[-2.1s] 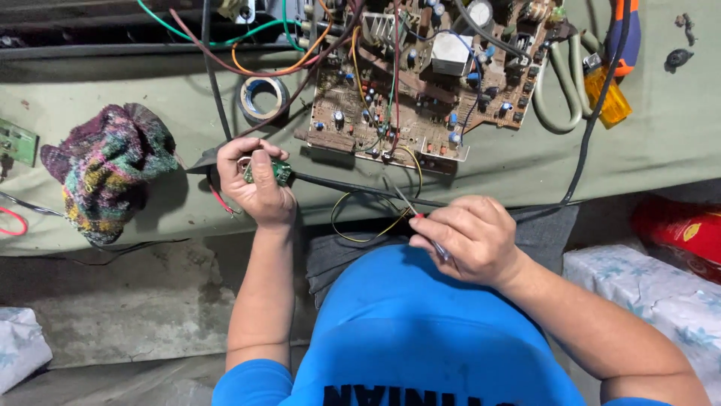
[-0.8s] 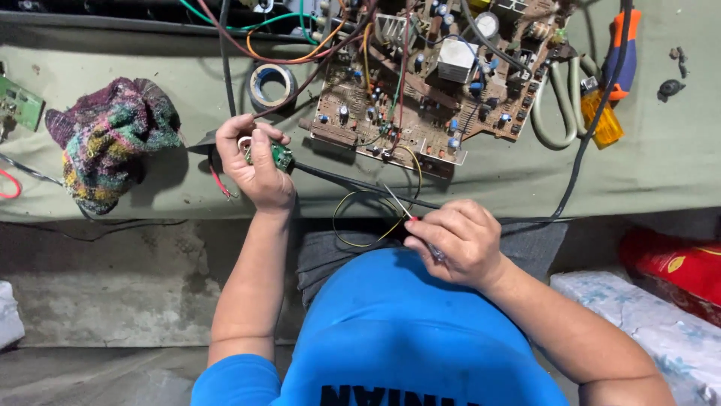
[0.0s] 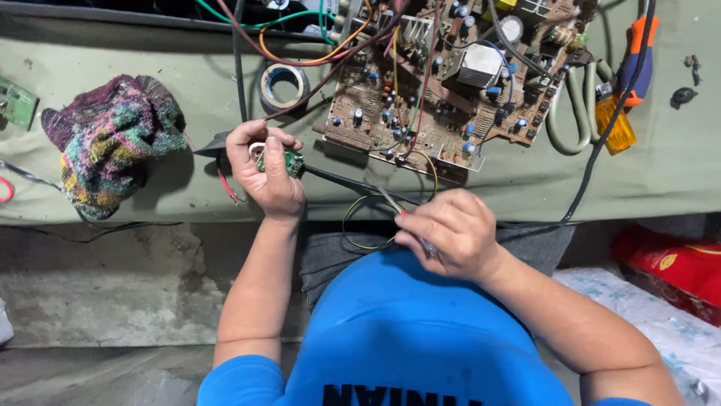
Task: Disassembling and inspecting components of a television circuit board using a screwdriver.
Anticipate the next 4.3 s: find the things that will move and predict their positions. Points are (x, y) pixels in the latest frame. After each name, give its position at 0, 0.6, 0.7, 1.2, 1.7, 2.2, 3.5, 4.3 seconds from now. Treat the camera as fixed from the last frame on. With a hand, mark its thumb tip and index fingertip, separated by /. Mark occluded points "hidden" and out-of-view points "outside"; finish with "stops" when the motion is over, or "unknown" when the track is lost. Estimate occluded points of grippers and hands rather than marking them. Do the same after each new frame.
clear-handled screwdriver with red collar: (408, 219) (556, 157) (551, 155) (524, 143) (492, 176) (492, 168) (501, 155) (511, 200)
small green circuit board: (279, 161) (286, 158) (285, 157) (286, 155) (292, 160) (293, 161) (294, 161) (357, 201)
left hand: (269, 135)/(261, 122) (269, 130)/(259, 120) (269, 129)/(259, 120) (269, 131)/(260, 123) (277, 145)/(265, 136) (281, 149)/(267, 140) (281, 149)/(267, 140) (384, 205)/(373, 181)
right hand: (401, 232)/(402, 218) (568, 149)/(556, 155) (567, 143)/(551, 154) (522, 126)/(519, 145) (483, 190)/(487, 184) (486, 177)/(484, 175) (493, 158)/(493, 161) (518, 215)/(506, 206)

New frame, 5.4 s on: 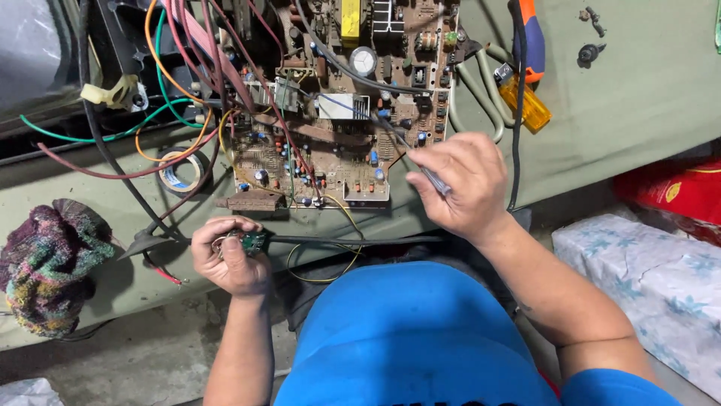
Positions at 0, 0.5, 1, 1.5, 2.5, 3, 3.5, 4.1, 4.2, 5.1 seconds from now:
clear-handled screwdriver with red collar: (417, 159) (438, 179) (451, 177) (456, 185) (464, 185) (389, 193) (370, 202) (369, 192) (365, 181) (364, 173)
small green circuit board: (242, 241) (246, 242) (247, 239) (243, 200) (267, 198) (261, 181) (257, 178) (247, 169) (247, 169) (239, 167)
left hand: (229, 237)/(233, 228) (246, 234)/(246, 227) (260, 222)/(252, 217) (238, 167)/(231, 158) (291, 163)/(284, 151) (286, 160)/(279, 151) (285, 161)/(280, 153) (275, 153)/(271, 145) (275, 152)/(270, 146) (270, 149)/(265, 145)
right hand: (407, 176)/(408, 155) (422, 182)/(421, 167) (447, 180)/(449, 174) (453, 191)/(457, 182) (464, 190)/(461, 177) (380, 206)/(382, 186) (350, 206)/(354, 183) (353, 201)/(357, 180) (350, 197)/(355, 177) (337, 172)/(352, 157)

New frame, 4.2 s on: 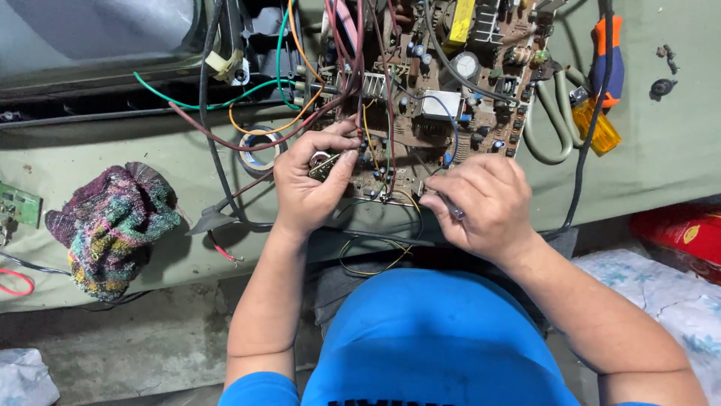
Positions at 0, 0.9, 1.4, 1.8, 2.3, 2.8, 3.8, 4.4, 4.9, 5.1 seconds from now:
clear-handled screwdriver with red collar: (438, 188) (443, 181) (433, 166) (450, 182) (461, 191) (457, 168) (443, 161) (465, 164) (474, 172) (481, 191)
right hand: (423, 202)/(427, 183) (418, 177)/(430, 164) (407, 157)/(428, 161) (425, 173)/(438, 173) (436, 187)/(438, 189) (436, 168)/(448, 173) (426, 158)/(444, 167) (445, 153)/(451, 173) (451, 162)/(454, 183) (470, 187)/(466, 192)

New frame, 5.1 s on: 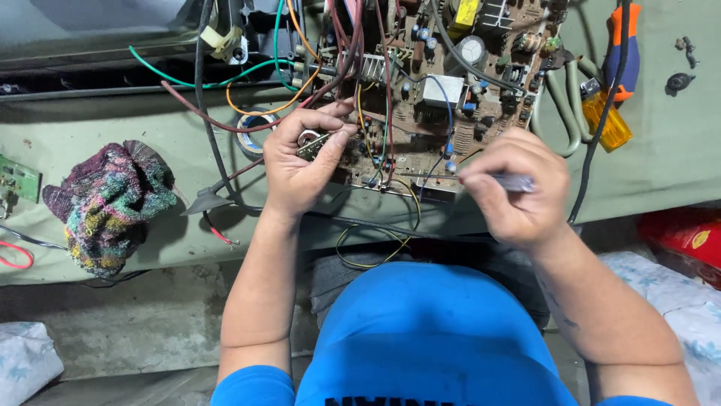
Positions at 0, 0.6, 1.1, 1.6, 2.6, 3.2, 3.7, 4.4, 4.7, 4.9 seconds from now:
clear-handled screwdriver with red collar: (479, 179) (412, 224) (405, 219) (408, 221) (406, 222) (404, 224) (392, 238) (392, 225) (385, 238) (390, 226)
right hand: (468, 174)/(464, 180) (396, 225)/(398, 209) (387, 225)/(389, 207) (392, 225)/(395, 210) (387, 229)/(391, 211) (388, 232)/(390, 214) (377, 246)/(380, 227) (380, 235)/(383, 218) (375, 248)/(376, 230) (378, 243)/(379, 224)

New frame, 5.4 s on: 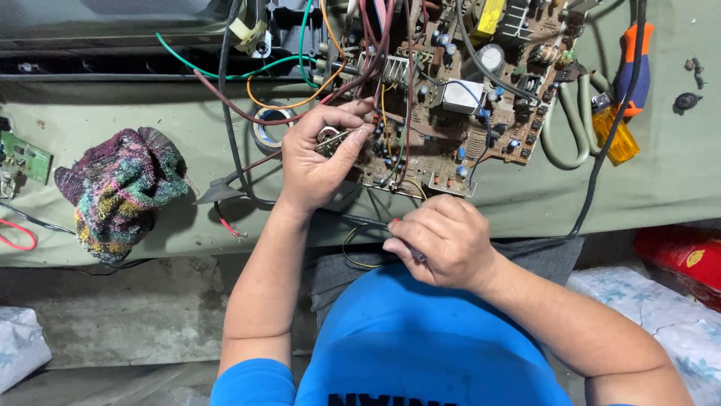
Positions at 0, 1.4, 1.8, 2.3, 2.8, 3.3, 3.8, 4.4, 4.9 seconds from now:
clear-handled screwdriver with red collar: (400, 232) (405, 237) (409, 224) (421, 223) (426, 215) (430, 210) (427, 208) (420, 217) (426, 205)
right hand: (390, 243)/(391, 225) (392, 248)/(394, 231) (395, 237)/(397, 220) (405, 229)/(408, 212) (410, 218)/(415, 207) (414, 215)/(419, 204) (410, 209)/(414, 202) (405, 218)/(409, 209) (411, 207)/(417, 200)

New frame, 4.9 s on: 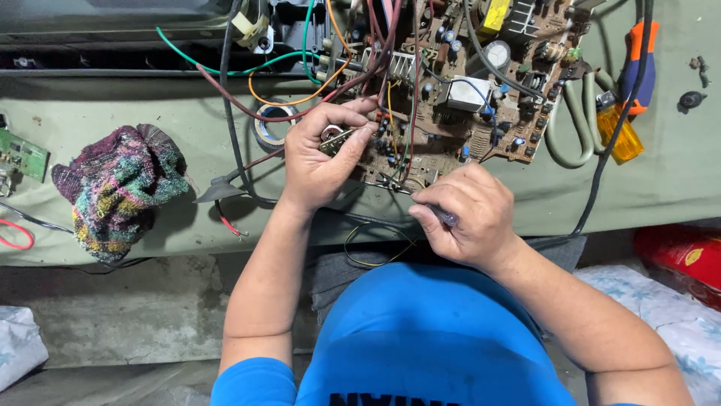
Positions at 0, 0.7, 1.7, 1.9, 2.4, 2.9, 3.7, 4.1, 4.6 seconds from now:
clear-handled screwdriver with red collar: (428, 205) (431, 196) (432, 209) (433, 208) (431, 206) (418, 218) (438, 241) (442, 262) (410, 238)
small green circuit board: (336, 139) (336, 140) (335, 140) (335, 140) (334, 140) (334, 141) (286, 188) (354, 260) (287, 223)
left hand: (370, 128)/(363, 124) (371, 129)/(363, 125) (371, 129)/(364, 125) (372, 130)/(364, 126) (372, 130)/(363, 126) (372, 130)/(365, 125) (337, 160)/(326, 166) (385, 249)/(388, 238) (313, 201)/(311, 200)
right hand: (413, 207)/(419, 200) (417, 194)/(420, 190) (415, 211)/(421, 203) (417, 210)/(422, 203) (411, 207)/(413, 202) (402, 221)/(407, 208) (432, 256)/(430, 239) (447, 271)/(438, 259) (403, 260)/(403, 236)

